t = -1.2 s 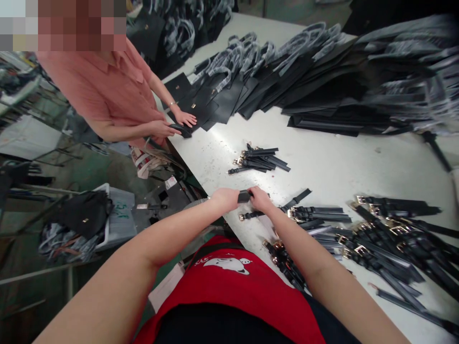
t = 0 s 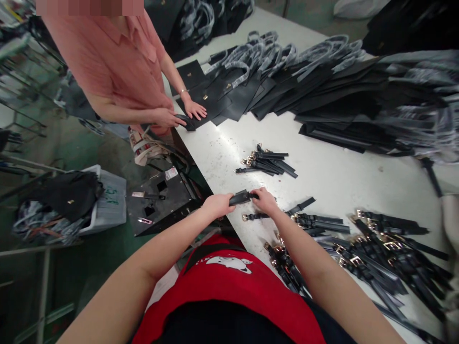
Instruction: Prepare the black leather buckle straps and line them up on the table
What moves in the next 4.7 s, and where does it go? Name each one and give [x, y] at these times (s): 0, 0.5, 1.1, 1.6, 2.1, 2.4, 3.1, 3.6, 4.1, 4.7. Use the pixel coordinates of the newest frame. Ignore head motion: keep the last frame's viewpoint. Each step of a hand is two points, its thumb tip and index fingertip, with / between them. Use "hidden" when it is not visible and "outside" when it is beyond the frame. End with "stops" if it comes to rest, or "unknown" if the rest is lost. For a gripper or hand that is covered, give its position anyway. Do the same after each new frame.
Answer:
black handheld trimmer tool with hose: [239, 198] [220, 209] [224, 215] [248, 200] [249, 202] [250, 198] [252, 200] [235, 200] [229, 211] [248, 203]
left hand: [234, 207]/[231, 199] [216, 219]/[214, 209] [220, 227]/[218, 216] [242, 210]/[238, 202] [246, 209]/[241, 201] [247, 206]/[241, 199] [248, 207]/[243, 201] [235, 209]/[229, 202] [225, 222]/[222, 213] [244, 212]/[239, 205]
right hand: [255, 199]/[252, 194] [257, 205]/[255, 199] [245, 201]/[251, 198] [260, 205]/[257, 199] [261, 205]/[258, 200] [262, 205]/[259, 199] [262, 205]/[259, 200] [257, 203]/[259, 200] [254, 201]/[259, 200] [260, 204]/[260, 200]

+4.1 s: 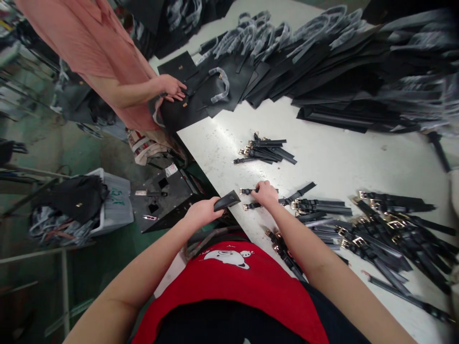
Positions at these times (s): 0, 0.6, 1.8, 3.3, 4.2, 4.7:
black handheld trimmer tool with hose: [227, 201] [245, 192] [236, 185] [232, 208] stops
left hand: [222, 212]/[219, 203] [241, 200]/[236, 194] [232, 193]/[227, 187] [230, 219]/[226, 210] stops
right hand: [252, 190]/[257, 189] [258, 193]/[258, 189] [253, 189]/[258, 188] [258, 205]/[257, 200] stops

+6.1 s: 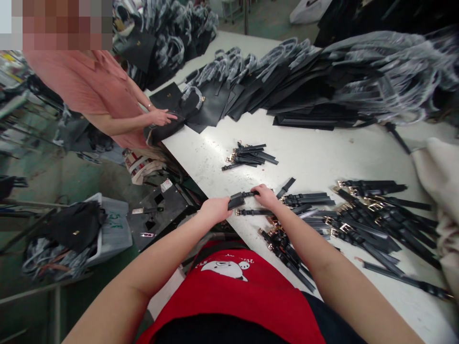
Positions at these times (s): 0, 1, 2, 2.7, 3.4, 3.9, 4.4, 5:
black handheld trimmer tool with hose: [235, 201] [216, 194] [210, 199] [227, 184] [227, 181] [235, 177] [233, 177] [215, 181]
left hand: [234, 211]/[229, 205] [213, 204]/[209, 196] [209, 208]/[207, 201] [227, 190]/[223, 187] [227, 186]/[222, 183] [232, 182]/[227, 180] [230, 183]/[225, 180] [212, 188]/[209, 184]
right hand: [257, 195]/[252, 191] [259, 187]/[257, 186] [237, 187]/[236, 183] [243, 183]/[240, 183] [247, 184]/[244, 180] [247, 182]/[245, 180] [247, 181]/[245, 180] [239, 182]/[244, 181]

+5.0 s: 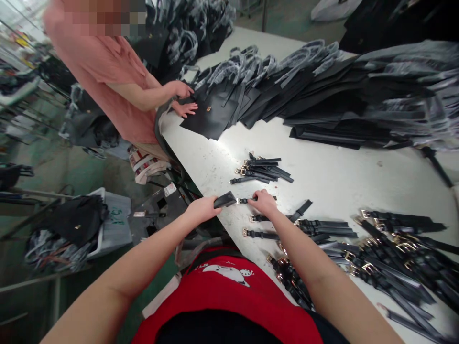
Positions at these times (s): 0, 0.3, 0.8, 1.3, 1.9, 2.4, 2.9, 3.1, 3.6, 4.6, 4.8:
black handheld trimmer tool with hose: [224, 201] [221, 210] [220, 213] [242, 199] [243, 196] [218, 209] [218, 218] [217, 218] [217, 223] stops
black leather buckle strap: [255, 200] [251, 202] [250, 202] [257, 199] [259, 199] [249, 201] [247, 209] [246, 209] [245, 210] [244, 214] [244, 214]
left hand: [222, 210]/[218, 203] [219, 219]/[216, 210] [218, 223]/[215, 216] [242, 206]/[237, 201] [240, 201]/[234, 197] [216, 221]/[213, 213] [214, 230]/[211, 220] [214, 231]/[211, 220] [215, 235]/[211, 223] [216, 237]/[213, 225] [217, 238]/[214, 227]
right hand: [250, 200]/[255, 199] [249, 201]/[254, 199] [253, 201]/[255, 198] [256, 201]/[255, 198] [256, 200]/[255, 198] [253, 200]/[254, 199] [250, 212]/[251, 207] [248, 211]/[251, 207] [247, 211]/[250, 207] [248, 214]/[247, 210] [250, 215]/[247, 209]

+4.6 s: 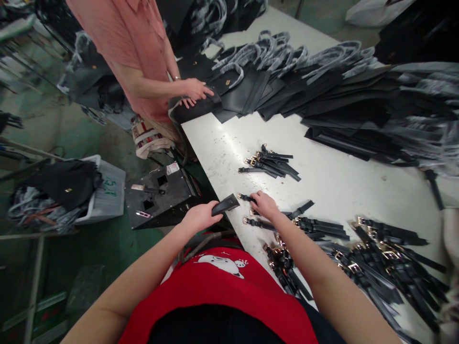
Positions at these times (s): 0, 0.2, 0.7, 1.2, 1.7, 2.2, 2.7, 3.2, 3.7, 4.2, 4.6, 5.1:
black handheld trimmer tool with hose: [225, 205] [226, 206] [246, 200] [247, 198] [237, 199] [225, 197] [223, 194] [221, 190] [221, 201] [220, 204] [225, 202] [235, 200]
black leather buckle strap: [252, 200] [253, 200] [262, 202] [266, 201] [259, 202] [264, 198] [271, 202] stops
black leather buckle strap: hidden hidden hidden hidden hidden hidden [274, 162] [267, 158] [260, 189] [263, 192] stops
left hand: [222, 216]/[218, 206] [223, 218]/[219, 208] [243, 207]/[239, 200] [244, 204]/[239, 198] [232, 205]/[228, 198] [221, 208]/[218, 199] [219, 203]/[219, 193] [218, 200]/[217, 191] [217, 213]/[216, 202] [218, 216]/[216, 205] [223, 214]/[221, 203] [232, 211]/[229, 201]
right hand: [252, 202]/[251, 199] [255, 203]/[252, 197] [258, 201]/[258, 199] [259, 201]/[258, 199] [260, 200]/[258, 199] [269, 197]/[267, 197] [270, 165]/[269, 160] [265, 162]/[265, 160] [257, 192]/[255, 184] [251, 192]/[252, 187] [256, 196]/[255, 187] [257, 194]/[255, 187]

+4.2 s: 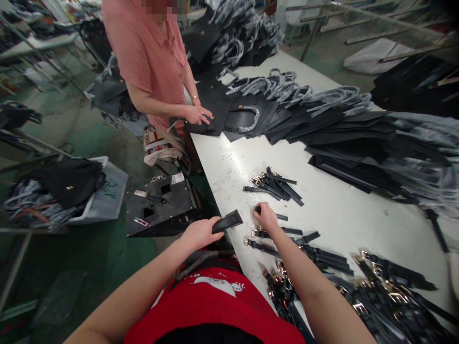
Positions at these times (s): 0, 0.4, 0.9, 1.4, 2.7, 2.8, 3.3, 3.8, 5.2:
black handheld trimmer tool with hose: [227, 222] [231, 221] [241, 220] [236, 220] [228, 225] [229, 225] [227, 223] [230, 223] [267, 211]
left hand: [223, 234]/[222, 223] [228, 233]/[226, 221] [237, 230]/[235, 219] [233, 231]/[231, 219] [224, 238]/[222, 224] [224, 238]/[222, 225] [223, 237]/[222, 223] [228, 234]/[225, 223] [266, 218]/[259, 212]
right hand: [256, 212]/[257, 207] [260, 216]/[260, 207] [262, 214]/[260, 208] [262, 214]/[260, 207] [263, 215]/[258, 209] [261, 213]/[260, 209] [263, 213]/[257, 205] [260, 217]/[257, 208] [269, 212]/[266, 209]

